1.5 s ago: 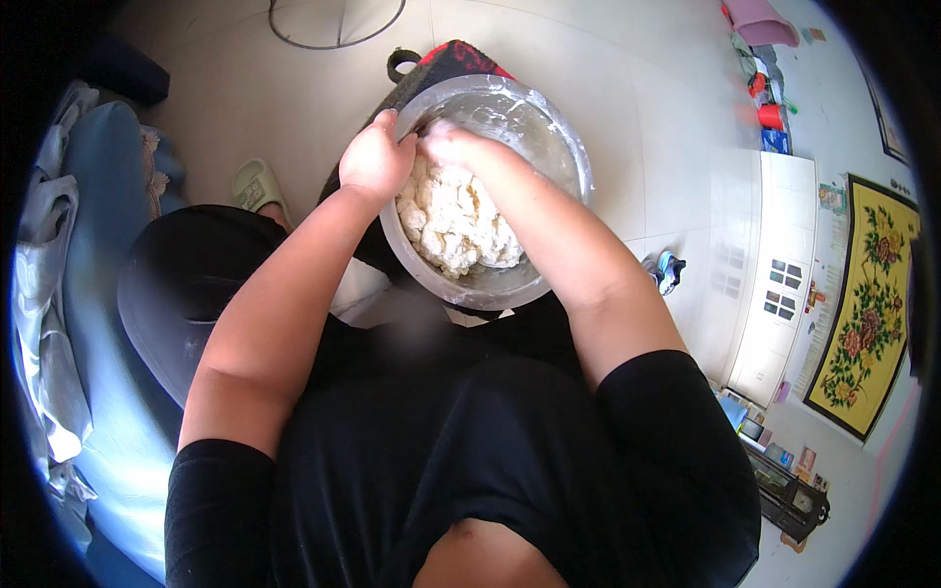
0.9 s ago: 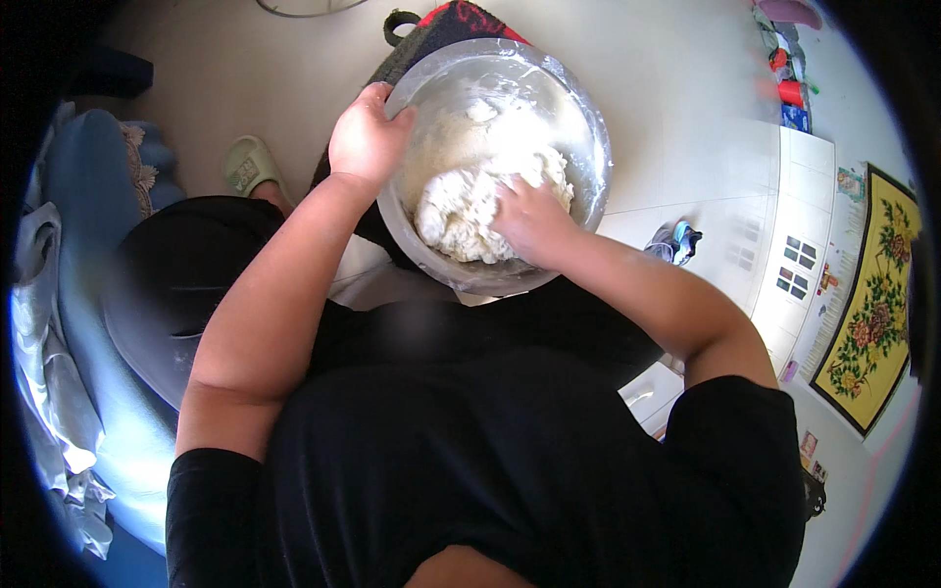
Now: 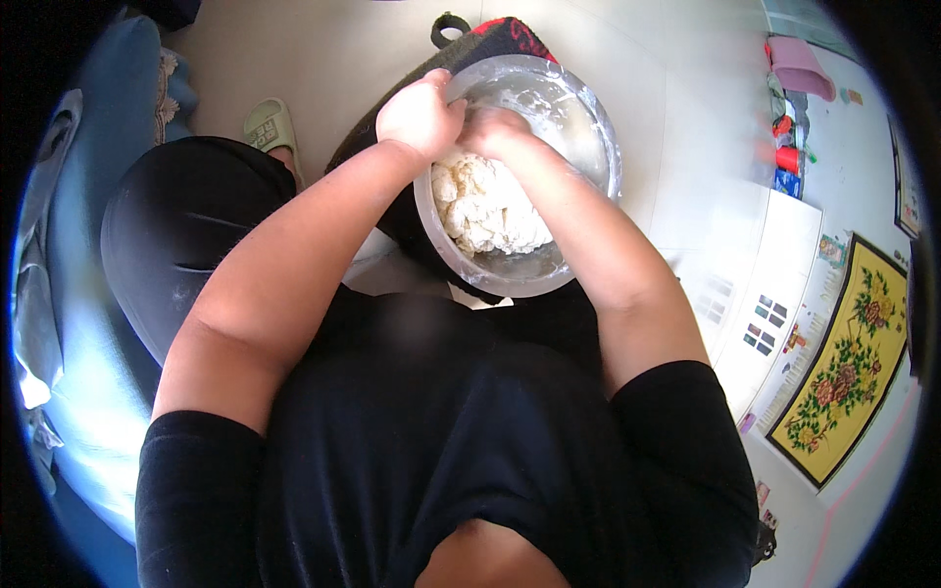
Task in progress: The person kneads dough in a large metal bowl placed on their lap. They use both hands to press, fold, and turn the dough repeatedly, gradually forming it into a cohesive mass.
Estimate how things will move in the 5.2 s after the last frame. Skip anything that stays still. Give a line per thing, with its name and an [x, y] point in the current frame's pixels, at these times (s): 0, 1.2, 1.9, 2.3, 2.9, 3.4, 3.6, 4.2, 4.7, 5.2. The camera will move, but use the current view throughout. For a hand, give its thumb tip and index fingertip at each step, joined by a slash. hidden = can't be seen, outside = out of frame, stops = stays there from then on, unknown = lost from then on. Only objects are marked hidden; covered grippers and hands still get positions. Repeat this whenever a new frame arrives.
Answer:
large metal bowl: [518, 175] [517, 171] [515, 169] [518, 171] [523, 172] [522, 170] [525, 171] [542, 185] [552, 190] [535, 179]
white dough: [488, 201] [501, 179] [491, 147] [503, 156] [494, 139] [496, 141] [504, 144] [521, 144] [513, 151] [508, 150]
right hand: [451, 136]/[467, 129] [505, 168]/[490, 151] [517, 125]/[514, 121] [555, 174]/[561, 155] [492, 159]/[491, 154] [487, 163]/[491, 155] [520, 173]/[512, 166] [644, 170]/[606, 128] [654, 179]/[608, 139] [593, 146]/[562, 133]

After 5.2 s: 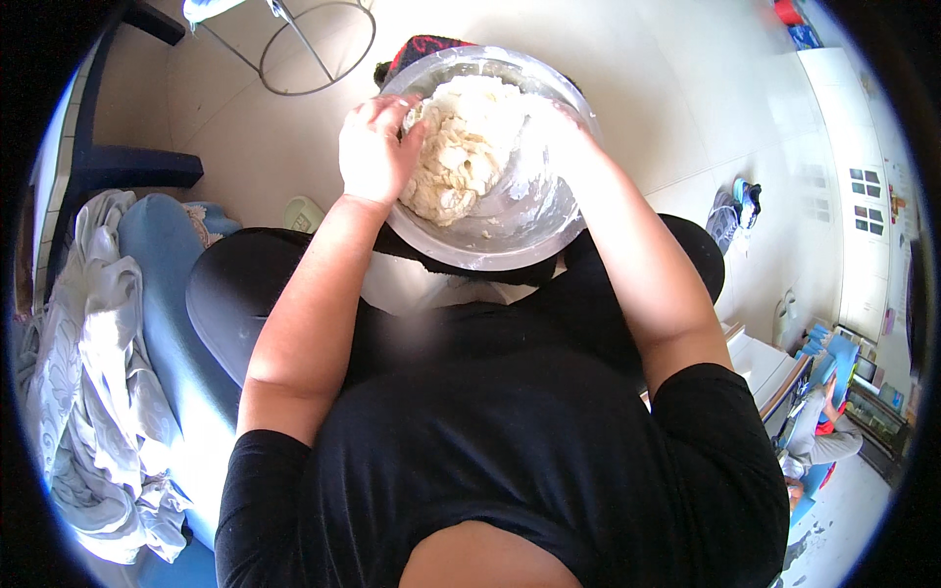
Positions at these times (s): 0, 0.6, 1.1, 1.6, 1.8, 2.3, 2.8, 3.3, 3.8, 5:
white dough: [459, 147] [453, 158] [468, 184] [457, 167] [478, 169] [476, 178] [470, 179] [507, 199] [478, 171] [519, 185]
left hand: [420, 126]/[416, 106] [392, 113]/[382, 108] [393, 119]/[382, 117] [393, 117]/[380, 112] [396, 117]/[383, 110] [391, 124]/[376, 113] [396, 118]/[381, 109] [396, 116]/[383, 107] [397, 113]/[385, 103] [440, 138]/[463, 112]
right hand: [513, 99]/[487, 106] [442, 120]/[446, 122] [488, 208]/[479, 205] [510, 190]/[506, 182] [536, 127]/[539, 141] [448, 127]/[444, 124] [431, 109]/[439, 118] [534, 201]/[535, 186] [472, 151]/[471, 133] [537, 215]/[518, 185]

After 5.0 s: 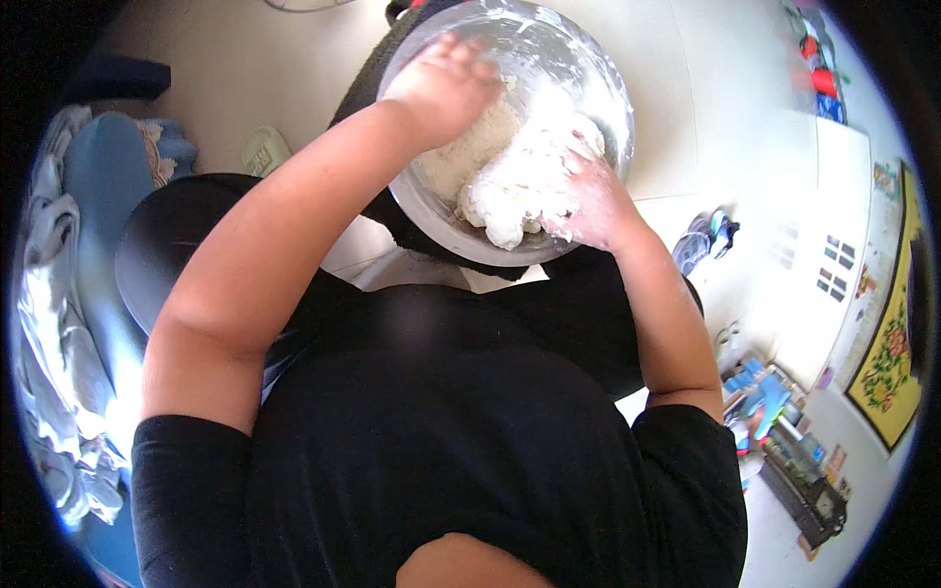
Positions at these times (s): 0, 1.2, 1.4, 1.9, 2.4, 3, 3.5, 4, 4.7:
white dough: [526, 173] [514, 174] [518, 171] [496, 139] [486, 140] [488, 142] [462, 158] [470, 149] [480, 161]
left hand: [454, 99]/[488, 77] [437, 147]/[452, 137] [444, 103]/[449, 97] [473, 212]/[492, 175] [431, 149]/[431, 133] [408, 85]/[388, 48] [408, 81]/[397, 52] stops
right hand: [540, 214]/[527, 176] [525, 204]/[520, 173] [523, 197]/[519, 168] [515, 173]/[506, 158] [461, 109]/[462, 114] [544, 108]/[539, 93] [496, 177]/[492, 168] [464, 159]/[465, 153] [428, 100]/[440, 91]

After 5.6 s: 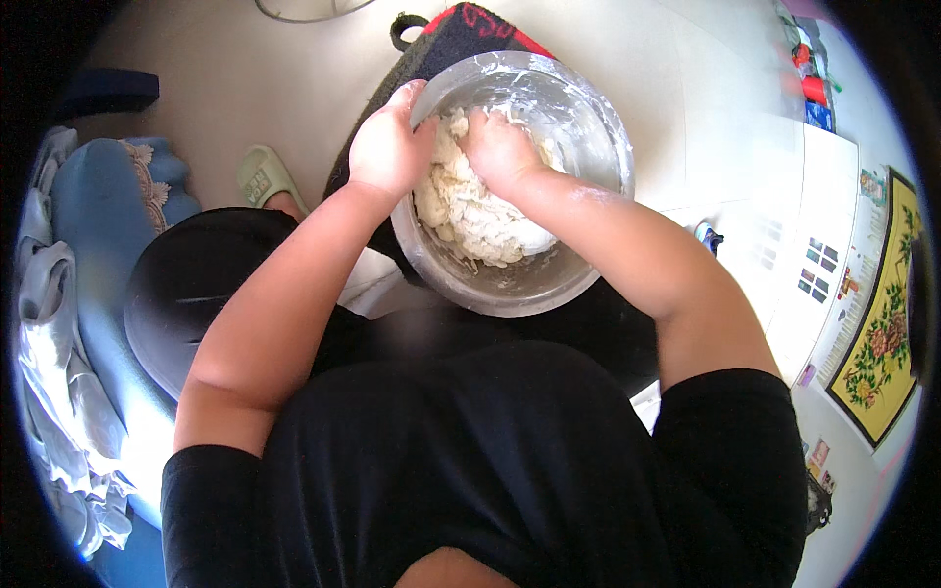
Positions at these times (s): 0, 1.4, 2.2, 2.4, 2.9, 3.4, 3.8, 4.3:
white dough: [484, 188] [501, 211] [501, 210] [504, 210] [479, 191] [493, 207] [515, 205] [492, 178]
left hand: [433, 119]/[421, 85] [429, 104]/[415, 74] [433, 96]/[420, 65] [431, 99]/[418, 68] [429, 109]/[412, 82] [408, 123]/[382, 99] [409, 122]/[387, 99] [407, 130]/[385, 106]
right hand: [464, 146]/[477, 132] [492, 242]/[486, 198] [471, 210]/[472, 179] [471, 230]/[478, 199] [461, 203]/[469, 184] [442, 178]/[454, 167] [463, 268]/[477, 243] [420, 209]/[429, 167]

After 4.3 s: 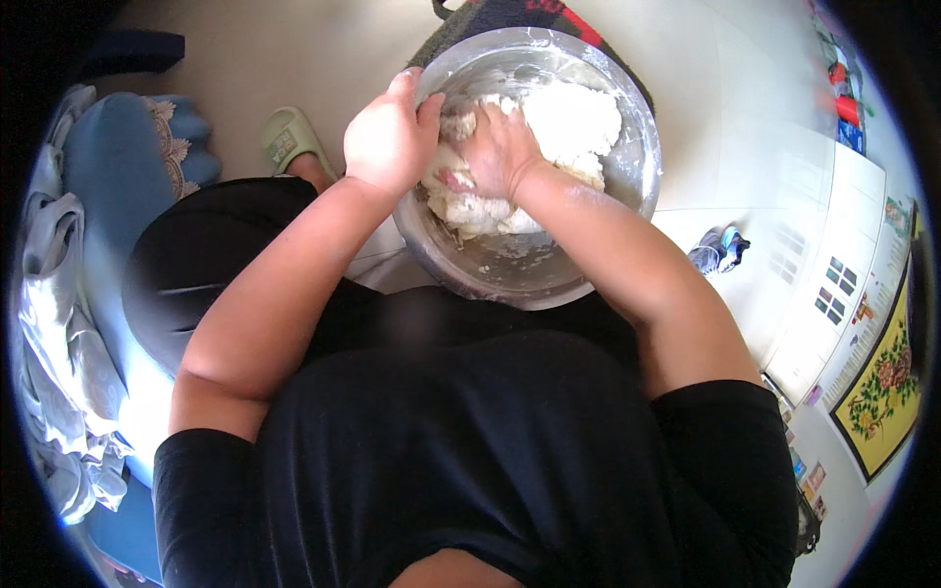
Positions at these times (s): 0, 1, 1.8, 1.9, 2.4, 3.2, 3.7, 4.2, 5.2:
white dough: [522, 156] [547, 174] [531, 168] [539, 171] [521, 160] [537, 168] [524, 141] [515, 157] [512, 154]
left hand: [436, 97]/[415, 72] [447, 88]/[425, 65] [443, 81]/[422, 58] [443, 82]/[422, 58] [441, 89]/[421, 67] [451, 77]/[428, 57] [454, 75]/[424, 55] [430, 110]/[395, 93] [422, 120]/[394, 104]
right hand: [445, 180]/[457, 139] [502, 246]/[503, 212] [483, 187]/[503, 183] [514, 213]/[522, 210] [468, 184]/[474, 169] [487, 242]/[489, 219] [447, 167]/[450, 152] [515, 102]/[510, 82] [460, 161]/[469, 163]

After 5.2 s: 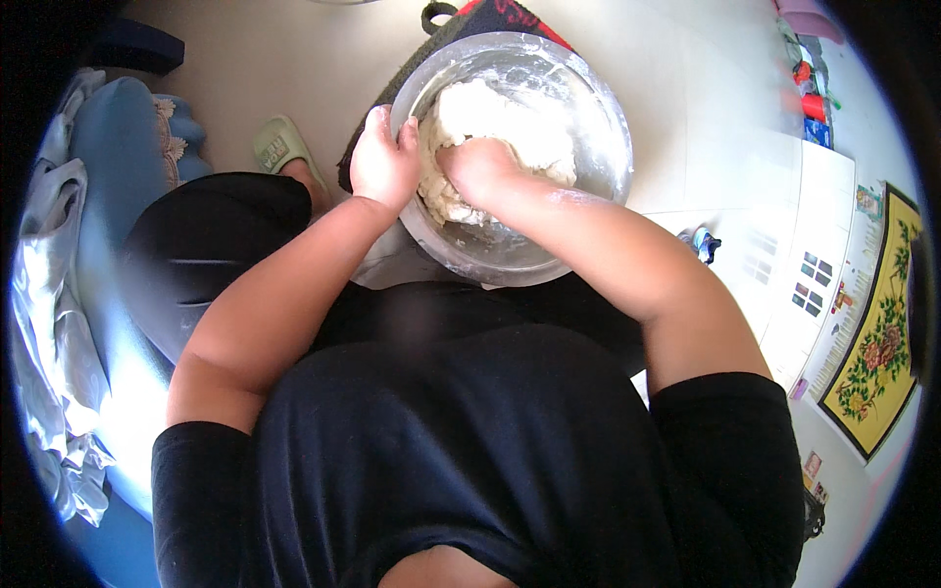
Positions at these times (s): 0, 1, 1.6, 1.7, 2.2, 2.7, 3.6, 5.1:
large metal bowl: [510, 159] [510, 157] [507, 158] [509, 159] [512, 155] [513, 159] [511, 158] [528, 169]
white dough: [491, 153] [491, 186] [500, 180] [498, 170] [499, 165] [517, 194] [503, 168] [517, 173]
left hand: [412, 119]/[386, 107] [425, 87]/[395, 78] [421, 98]/[399, 90] [423, 99]/[399, 92] [432, 84]/[402, 77] [429, 90]/[403, 78] [427, 89]/[399, 80] [503, 79]/[494, 96]
right hand: [445, 160]/[451, 164] [486, 175]/[486, 161] [435, 195]/[438, 158] [432, 178]/[433, 140] [436, 138]/[458, 107] [495, 231]/[498, 205] [461, 173]/[474, 143] [571, 107]/[515, 79]

